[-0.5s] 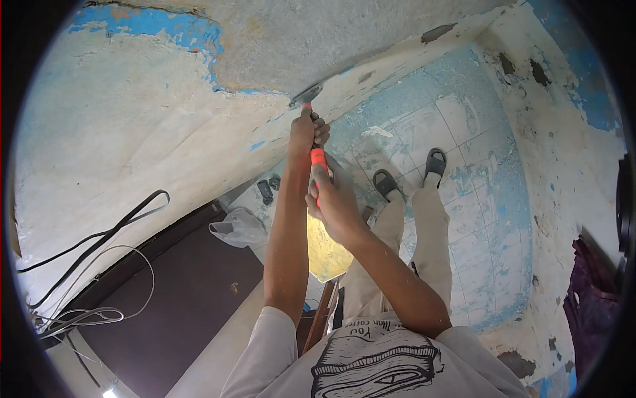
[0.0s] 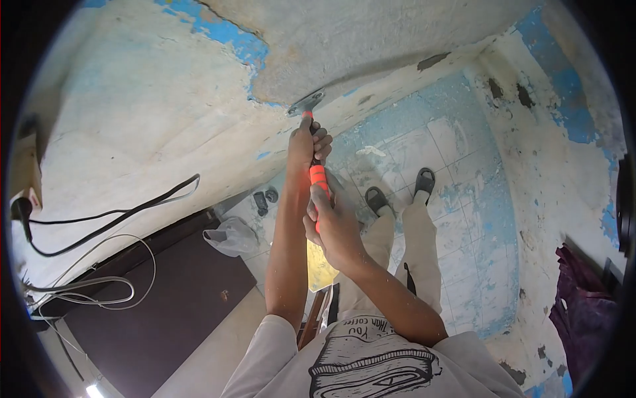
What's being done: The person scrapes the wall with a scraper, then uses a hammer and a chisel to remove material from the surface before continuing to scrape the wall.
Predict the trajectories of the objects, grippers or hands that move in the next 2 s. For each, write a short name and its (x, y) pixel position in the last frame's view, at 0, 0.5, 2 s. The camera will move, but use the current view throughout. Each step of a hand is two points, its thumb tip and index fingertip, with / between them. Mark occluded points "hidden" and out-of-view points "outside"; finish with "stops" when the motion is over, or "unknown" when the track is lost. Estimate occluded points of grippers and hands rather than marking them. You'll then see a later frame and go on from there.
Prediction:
long scraper with orange and black handle: (316, 159) (313, 153) (363, 164)
left hand: (312, 114)/(316, 130) (315, 116)/(315, 129) (337, 129)/(358, 125)
right hand: (314, 186)/(307, 179) (309, 177)/(304, 169) (398, 224)/(380, 186)

